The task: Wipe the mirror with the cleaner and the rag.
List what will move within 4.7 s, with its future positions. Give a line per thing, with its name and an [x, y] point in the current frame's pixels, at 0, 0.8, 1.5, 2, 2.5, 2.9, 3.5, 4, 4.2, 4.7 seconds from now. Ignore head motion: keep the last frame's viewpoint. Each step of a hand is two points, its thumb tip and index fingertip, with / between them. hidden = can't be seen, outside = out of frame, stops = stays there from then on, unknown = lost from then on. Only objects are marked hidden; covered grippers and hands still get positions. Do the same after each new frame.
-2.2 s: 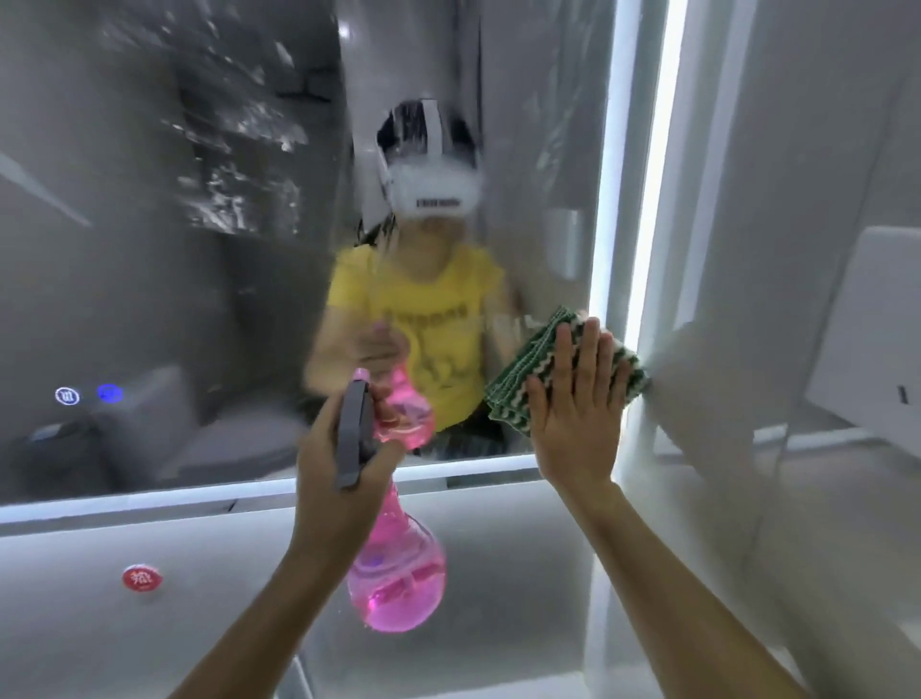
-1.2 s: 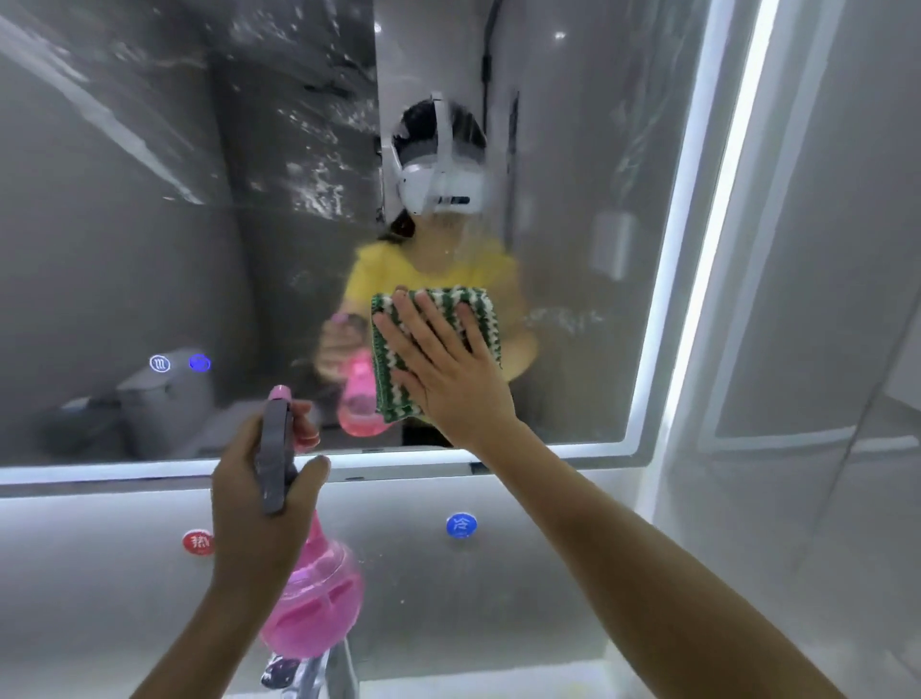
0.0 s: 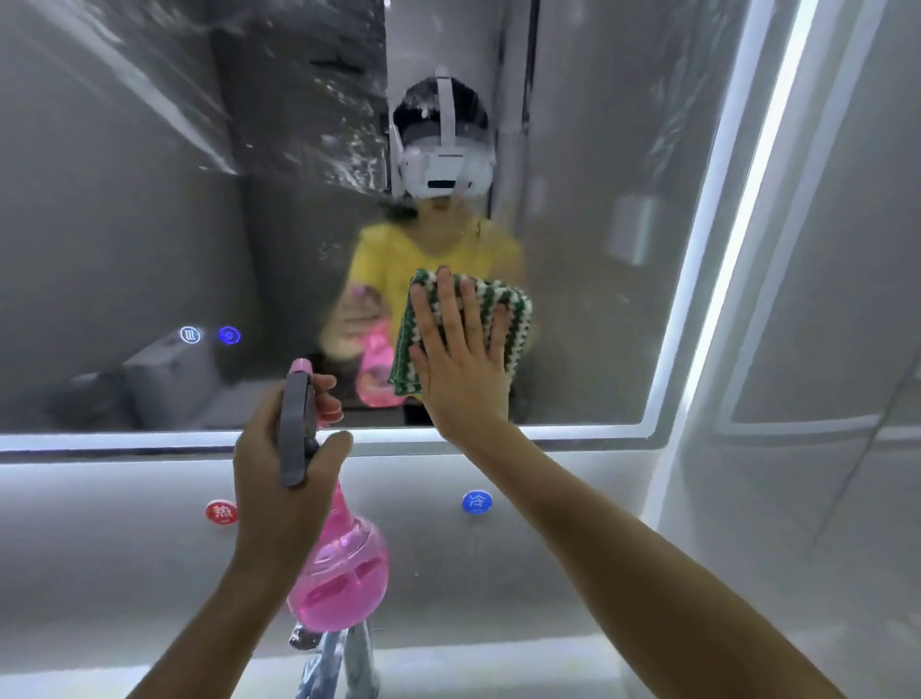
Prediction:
pink spray bottle: [331, 522] [463, 516] [251, 564] [98, 295] outside outside outside outside outside outside
green and white zigzag rag: [460, 336] [629, 359] [393, 388] [296, 160] outside outside [200, 123] [16, 17] outside outside
left hand: [347, 433]/[344, 383] [470, 447]/[474, 406] [279, 473]/[271, 430] [108, 174]/[121, 144] outside outside outside outside outside outside
right hand: [421, 340]/[425, 286] [600, 353]/[637, 309] [355, 395]/[357, 346] [250, 168]/[230, 95] outside outside [141, 135]/[118, 59] outside outside outside

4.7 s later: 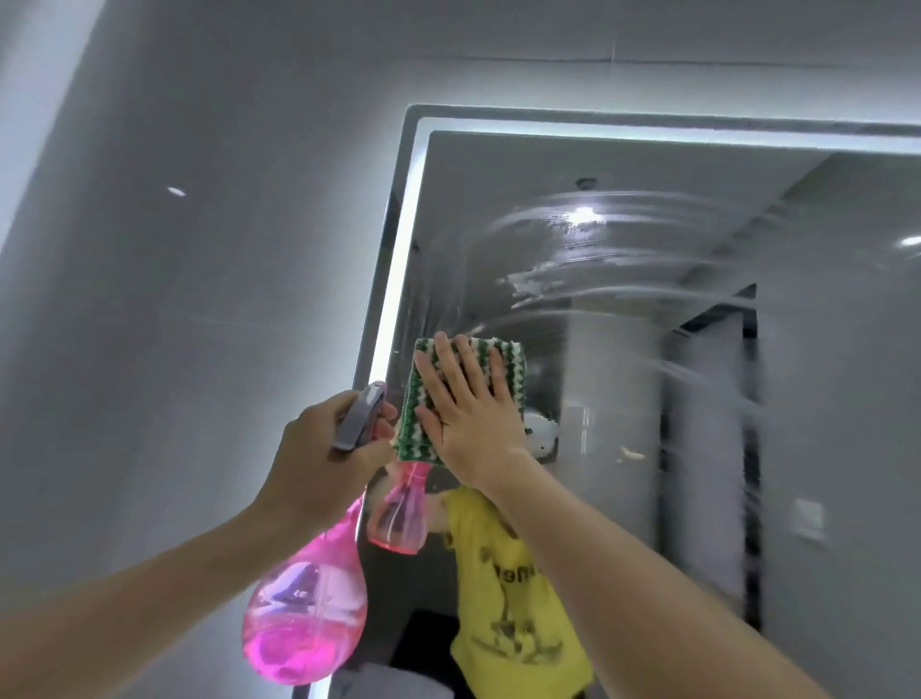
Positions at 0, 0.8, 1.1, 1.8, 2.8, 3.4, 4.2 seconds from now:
pink spray bottle: [322, 555] [833, 688] outside [379, 698] [483, 692] outside [363, 583]
green and white zigzag rag: [462, 401] outside outside [538, 470] [573, 544] [853, 583] [500, 358]
left hand: [386, 444]/[399, 431] [844, 552]/[812, 533] [881, 590]/[861, 564] [430, 558]/[426, 552] [529, 560]/[533, 538] [806, 614]/[768, 587] [404, 476]/[420, 437]
right hand: [419, 400]/[419, 344] [888, 519]/[871, 459] [908, 528]/[889, 462] [496, 477]/[500, 420] [544, 567]/[512, 506] [812, 579]/[771, 516] [459, 354]/[463, 301]

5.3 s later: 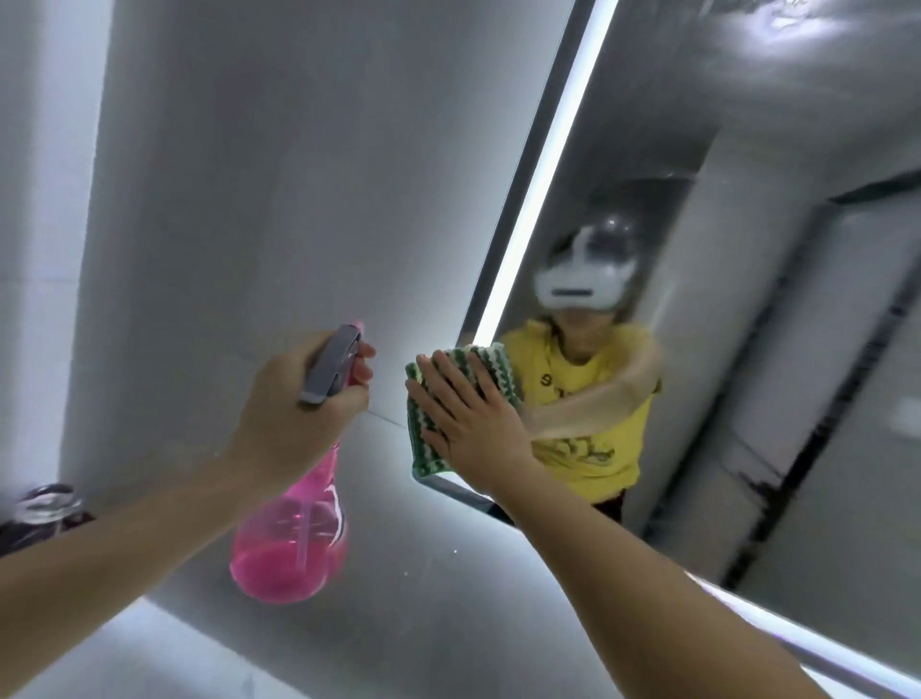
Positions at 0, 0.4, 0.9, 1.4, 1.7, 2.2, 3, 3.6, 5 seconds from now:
pink spray bottle: [305, 487] [313, 569] [359, 603] [480, 484] [428, 548] [423, 582] [421, 608] [339, 617] [553, 124]
green and white zigzag rag: [463, 411] [461, 435] [570, 455] [687, 371] [641, 416] [612, 477] [637, 504] [462, 457] outside
left hand: [364, 387]/[381, 360] [371, 467]/[384, 429] [422, 500]/[428, 471] [533, 384]/[536, 357] [485, 449]/[498, 426] [482, 483]/[494, 455] [485, 506]/[487, 474] [395, 517]/[421, 475] [588, 7]/outside
right hand: [430, 422]/[425, 379] [432, 458]/[418, 407] [549, 472]/[531, 420] [658, 383]/[645, 324] [588, 432]/[602, 378] [586, 494]/[569, 446] [590, 516]/[601, 468] [442, 477]/[433, 432] outside

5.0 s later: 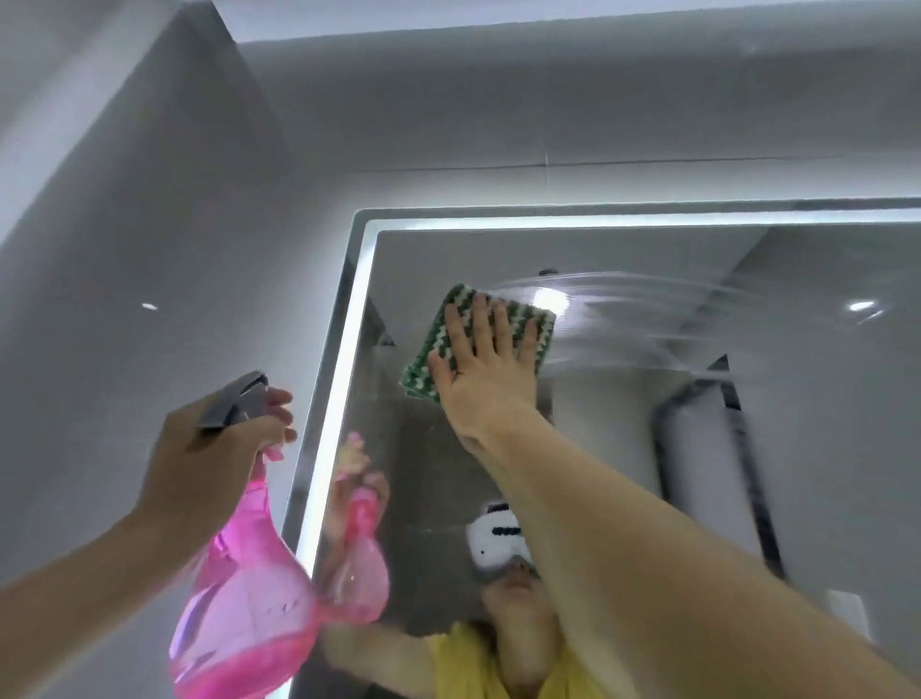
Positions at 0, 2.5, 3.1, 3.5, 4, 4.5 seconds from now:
pink spray bottle: [245, 562] [631, 479] [631, 455] [640, 470] stops
green and white zigzag rag: [478, 349] [746, 339] [741, 356] [755, 396] [740, 312] [846, 361]
left hand: [276, 441]/[299, 400] [653, 410]/[659, 388] [646, 383]/[661, 369] [655, 398]/[666, 386] [653, 393]/[662, 382] [660, 391]/[665, 377]
right hand: [436, 347]/[454, 294] [701, 337]/[710, 289] [697, 356]/[703, 303] [709, 395]/[715, 335] [699, 305]/[712, 259] [803, 359]/[811, 303]

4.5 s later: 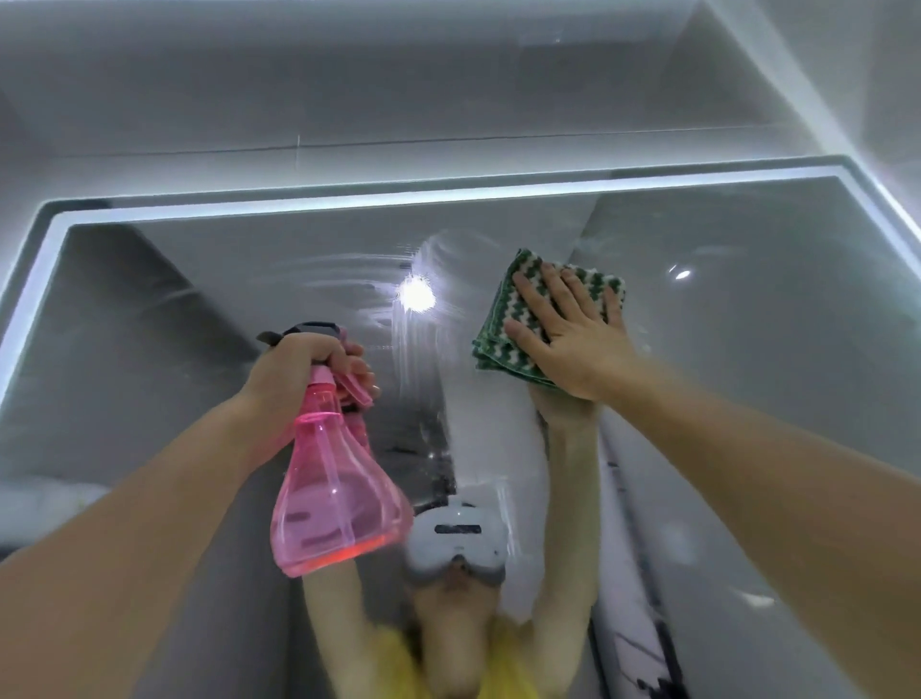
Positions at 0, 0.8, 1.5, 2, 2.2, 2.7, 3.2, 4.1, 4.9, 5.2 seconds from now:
pink spray bottle: [330, 458] [326, 460] [341, 460] [334, 461] [339, 462] [343, 464] [341, 462] outside outside outside
green and white zigzag rag: [548, 320] [524, 304] [494, 374] [527, 358] [518, 480] [461, 334] [495, 561] [141, 381] [215, 438] [143, 427]
left hand: [354, 372]/[366, 356] [350, 371]/[361, 355] [355, 373]/[368, 358] [358, 375]/[372, 356] [354, 379]/[368, 359] [356, 376]/[370, 359] [354, 383]/[369, 364] outside outside outside
right hand: [511, 322]/[520, 269] [488, 305]/[498, 254] [450, 376]/[454, 316] [485, 358]/[490, 302] [476, 479]/[477, 424] [417, 336]/[424, 283] [449, 579]/[441, 509] [69, 389]/[90, 325] [152, 458]/[152, 386] [75, 446]/[88, 377]

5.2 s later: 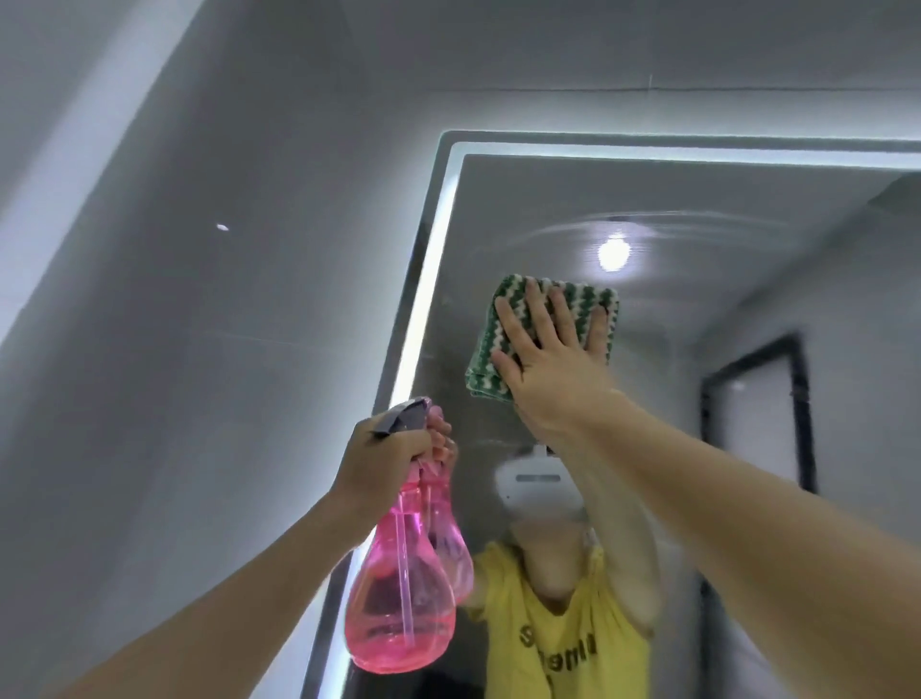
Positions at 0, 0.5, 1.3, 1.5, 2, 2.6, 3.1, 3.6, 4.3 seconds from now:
pink spray bottle: [401, 551] [294, 525] [273, 592] [248, 562] [188, 620] outside outside outside [323, 512]
green and white zigzag rag: [543, 340] [436, 344] [566, 392] [559, 337] [382, 501] outside outside outside [465, 366]
left hand: [432, 460]/[448, 444] [331, 426]/[349, 395] [327, 460]/[345, 444] [304, 437]/[327, 416] [247, 524]/[271, 486] [252, 682]/[278, 660] outside outside [372, 414]/[396, 401]
right hand: [498, 343]/[504, 290] [394, 353]/[401, 298] [521, 397]/[531, 339] [513, 335]/[536, 285] [330, 516]/[347, 452] outside outside outside [425, 369]/[458, 313]

